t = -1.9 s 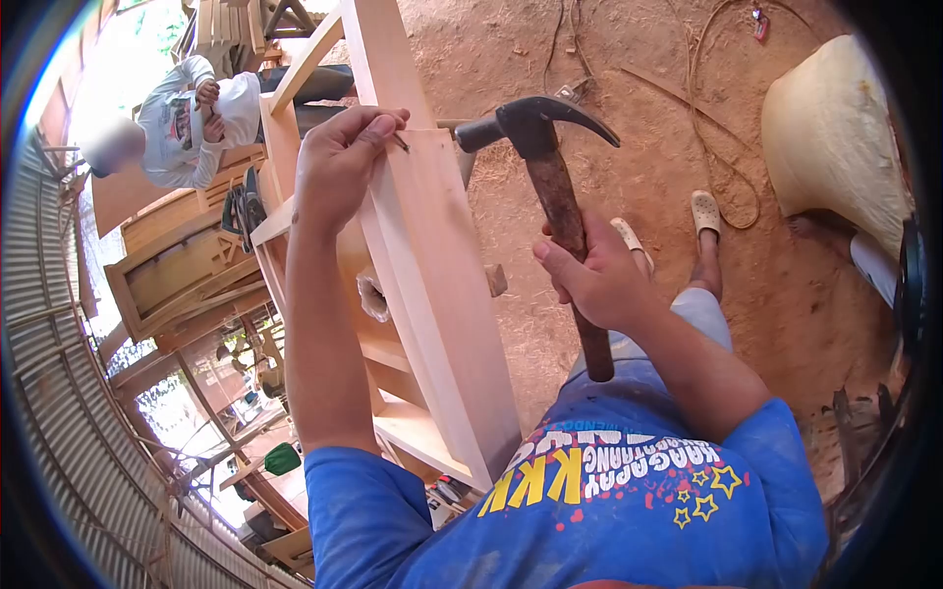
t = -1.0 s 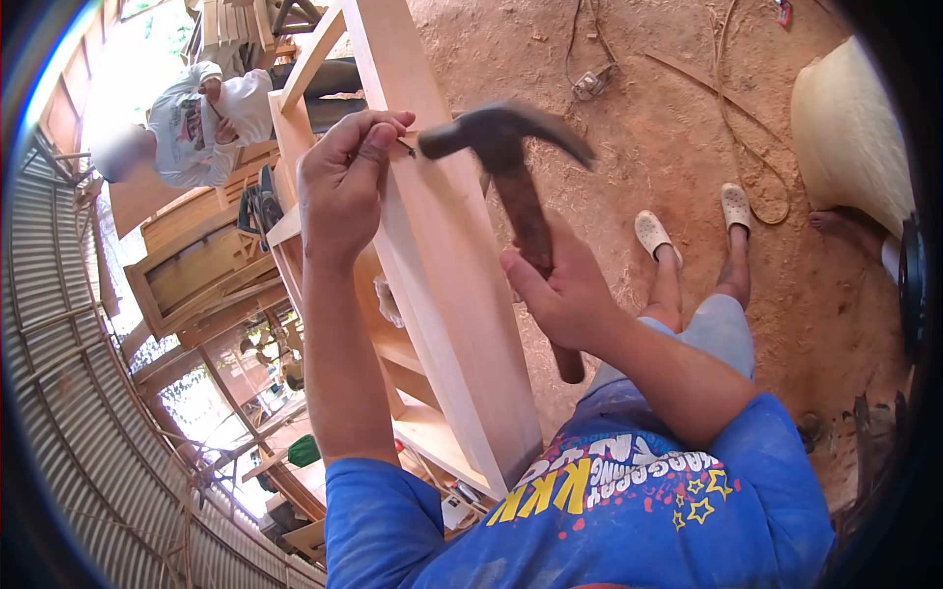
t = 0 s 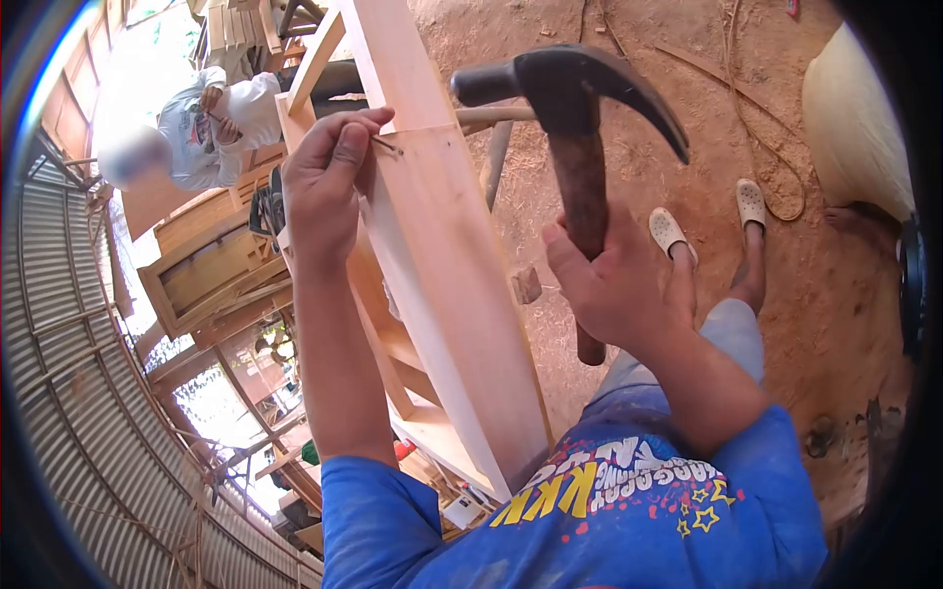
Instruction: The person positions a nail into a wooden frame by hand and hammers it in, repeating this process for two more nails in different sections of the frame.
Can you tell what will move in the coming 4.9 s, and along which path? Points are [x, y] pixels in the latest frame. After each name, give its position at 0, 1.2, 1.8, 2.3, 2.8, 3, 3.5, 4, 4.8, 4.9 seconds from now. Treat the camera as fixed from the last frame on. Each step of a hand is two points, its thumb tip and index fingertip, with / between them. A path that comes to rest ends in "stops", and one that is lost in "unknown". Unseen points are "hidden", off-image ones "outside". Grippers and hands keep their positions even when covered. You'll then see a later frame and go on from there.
claw hammer with wooden handle: [581, 177] [591, 168] [686, 162] [619, 186] [591, 199] [527, 204] [560, 189] [827, 239] [636, 58] [553, 37]
metal nail: [385, 144] [388, 146] [391, 147] [426, 131] [440, 137] [432, 133] [432, 138] hidden hidden hidden
left hand: [357, 119]/[378, 120] [362, 126]/[384, 128] [369, 128]/[385, 125] [407, 118]/[412, 115] [426, 127]/[421, 122] [420, 127]/[411, 125] [415, 132]/[411, 127] [514, 239]/[495, 241] [324, 270]/[321, 259] [321, 268]/[319, 257]
right hand: [551, 237]/[566, 217] [570, 226]/[576, 208] [565, 200]/[569, 195] [598, 223]/[599, 203] [579, 239]/[579, 220] [528, 237]/[535, 218] [551, 227]/[554, 209] [822, 259]/[827, 249] [648, 93]/[666, 81] [572, 79]/[596, 64]

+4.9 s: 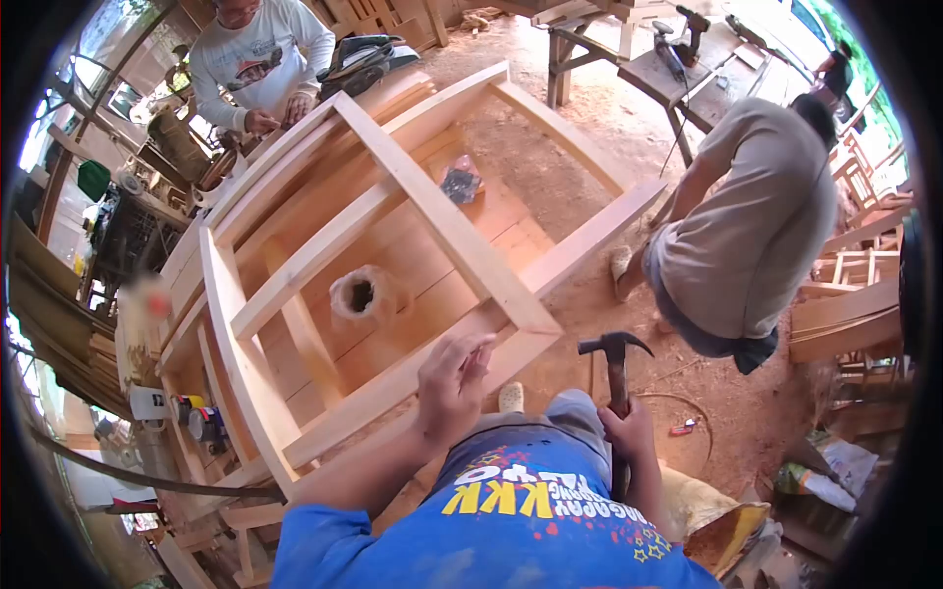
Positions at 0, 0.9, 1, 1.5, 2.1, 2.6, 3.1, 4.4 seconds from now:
claw hammer with wooden handle: [619, 395] [540, 248] [547, 246] [551, 240] [546, 236] [595, 401] [498, 559] [372, 571]
left hand: [489, 352]/[488, 338] [397, 330]/[393, 327] [398, 328]/[393, 324] [392, 338]/[389, 328] [405, 367]/[400, 354] [261, 427]/[263, 421] [268, 452]/[268, 450] [285, 434]/[285, 425]
right hand: [602, 412]/[610, 415] [516, 244]/[502, 249] [528, 243]/[512, 244] [559, 251]/[527, 237] [553, 253]/[537, 212] [558, 423]/[571, 418] [476, 568]/[486, 568] [356, 578]/[366, 578]

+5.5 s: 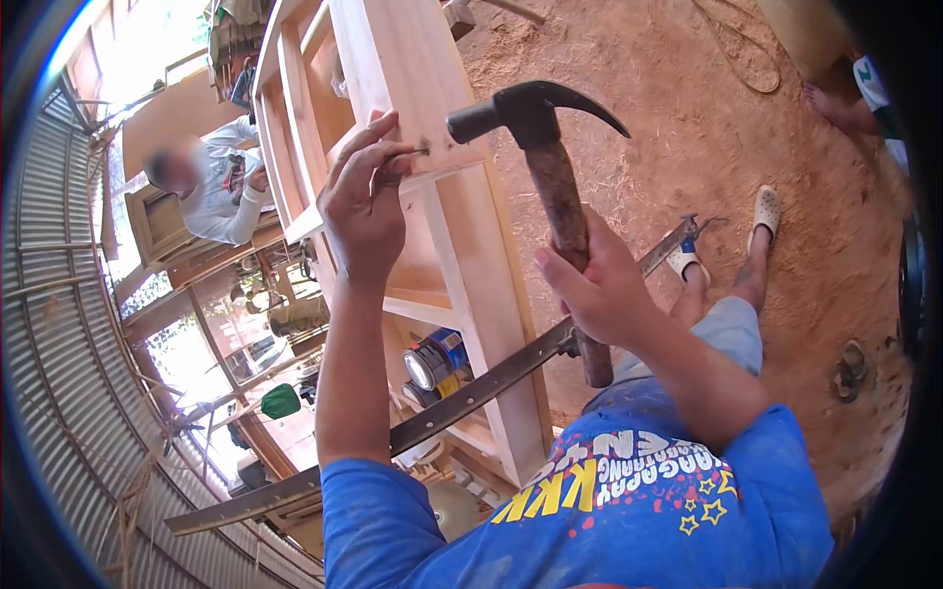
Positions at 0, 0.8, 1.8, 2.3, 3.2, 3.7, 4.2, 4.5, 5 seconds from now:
claw hammer with wooden handle: [560, 203] [540, 205] [535, 208] [542, 211] [620, 198] [588, 212] [542, 210] [530, 214] [618, 222]
metal nail: [414, 150] [418, 154] [414, 156] [414, 156] [428, 154] [442, 155] [442, 157] [442, 156] [441, 118]
left hand: [400, 159]/[407, 145] [402, 159]/[406, 151] [401, 162]/[398, 147] [403, 166]/[401, 152] [419, 159]/[418, 149] [429, 165]/[425, 150] [432, 163]/[425, 148] [429, 167]/[424, 153] [420, 125]/[421, 117]
right hand: [540, 259]/[546, 240] [518, 260]/[532, 243] [532, 252]/[549, 231] [527, 256]/[543, 238] [599, 234]/[612, 226] [578, 251]/[589, 240] [534, 249]/[548, 236] [530, 250]/[547, 231] [597, 251]/[607, 245]

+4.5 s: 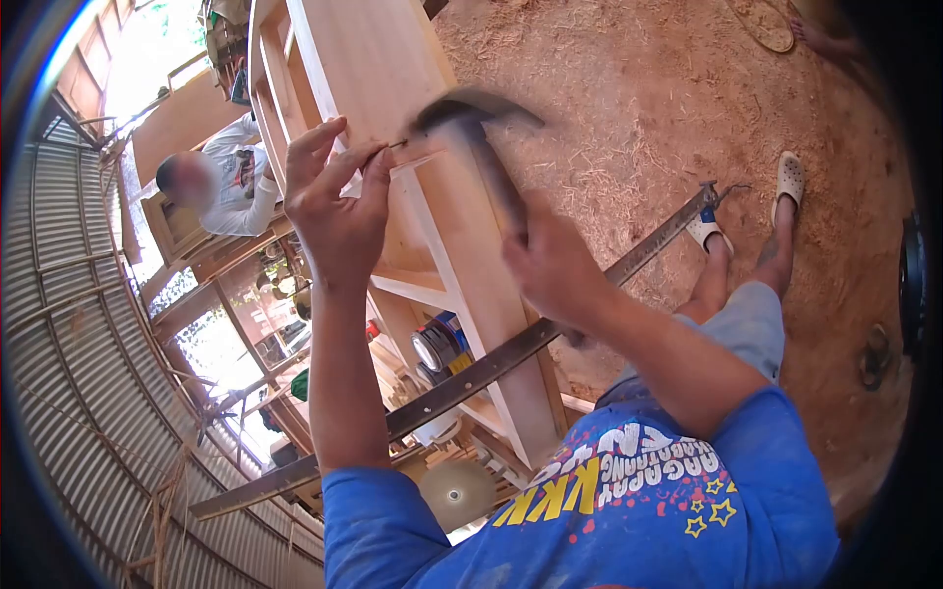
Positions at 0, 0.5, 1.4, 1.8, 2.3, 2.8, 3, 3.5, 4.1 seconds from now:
claw hammer with wooden handle: [504, 194] [607, 196] [520, 188] [548, 177] [514, 198] [687, 188] [780, 181] hidden outside
metal nail: [396, 144] [385, 107] [415, 139] [416, 139] [414, 145] [341, 116] [319, 108] [305, 109] [283, 117]
left hand: [384, 158]/[378, 144] [364, 118]/[364, 110] [397, 144]/[402, 137] [397, 139]/[396, 133] [393, 144]/[397, 134] [279, 90]/[290, 88] [294, 115]/[308, 117] [285, 117]/[299, 123] [271, 126]/[286, 130]
right hand: [507, 233]/[524, 211] [584, 231]/[598, 223] [512, 229]/[532, 212] [519, 224]/[539, 209] [513, 234]/[530, 222] [670, 216]/[684, 209] [765, 199]/[771, 193] unknown

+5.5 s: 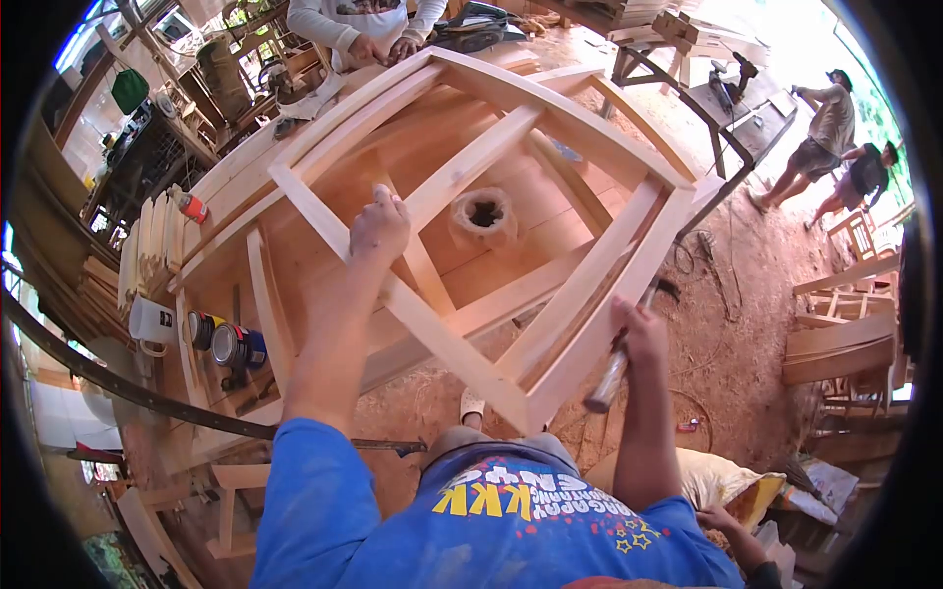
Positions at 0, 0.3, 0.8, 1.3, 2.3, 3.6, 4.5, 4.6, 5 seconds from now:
claw hammer with wooden handle: [626, 342] [683, 285] [700, 323] [695, 325] [637, 436] [569, 164] [505, 156] [496, 163] [484, 166]
rectangular wooden frame with crossbar: [469, 165] [517, 156] [506, 159] [511, 144] [603, 174] [506, 130] [484, 138] [470, 141] [461, 154]
left hand: [395, 197]/[383, 199] [459, 200]/[444, 201] [398, 195]/[392, 201] [401, 194]/[398, 197] [655, 244]/[650, 239] [378, 169]/[374, 169] [389, 267]/[380, 268] [387, 282]/[378, 284] [384, 293]/[377, 298]
right hand: [618, 298]/[613, 300] [670, 247]/[664, 249] [659, 347]/[686, 317] [658, 338]/[675, 325] [631, 430]/[668, 422] [548, 135]/[549, 141] [485, 159]/[490, 152] [476, 164]/[482, 159] [465, 168]/[471, 163]

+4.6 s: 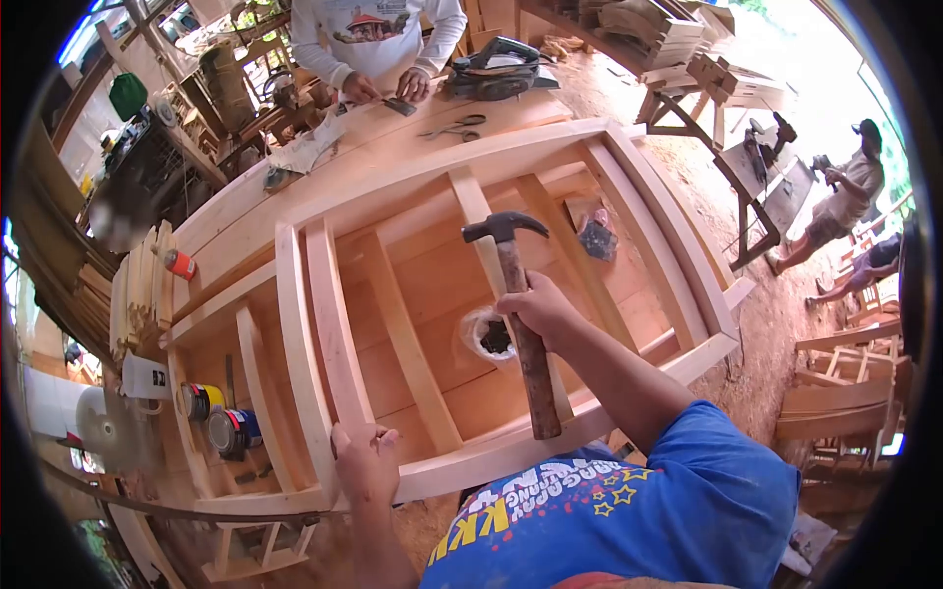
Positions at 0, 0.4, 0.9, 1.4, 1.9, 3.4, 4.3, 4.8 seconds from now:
claw hammer with wooden handle: [520, 302] [506, 304] [682, 304] [708, 448] [710, 427] [713, 408] [687, 380] [680, 401]
metal nail: hidden hidden [447, 387] [739, 335] [729, 342] [727, 339] [725, 337] [717, 343]
rectangular wooden frame with crossbar: [491, 258] [478, 268] [544, 295] stops
left hand: [391, 437]/[381, 437] [388, 444]/[380, 446] [436, 390]/[429, 378] [736, 338]/[735, 331] [730, 341]/[730, 336] [727, 339]/[727, 334] [725, 338]/[725, 334] [717, 344]/[720, 337]
right hand: [496, 304]/[503, 291] [483, 308]/[490, 295] [663, 332]/[664, 315] [702, 447]/[700, 444] [706, 426]/[701, 425] [707, 407]/[708, 405] [681, 393]/[678, 386] [675, 407]/[670, 405]

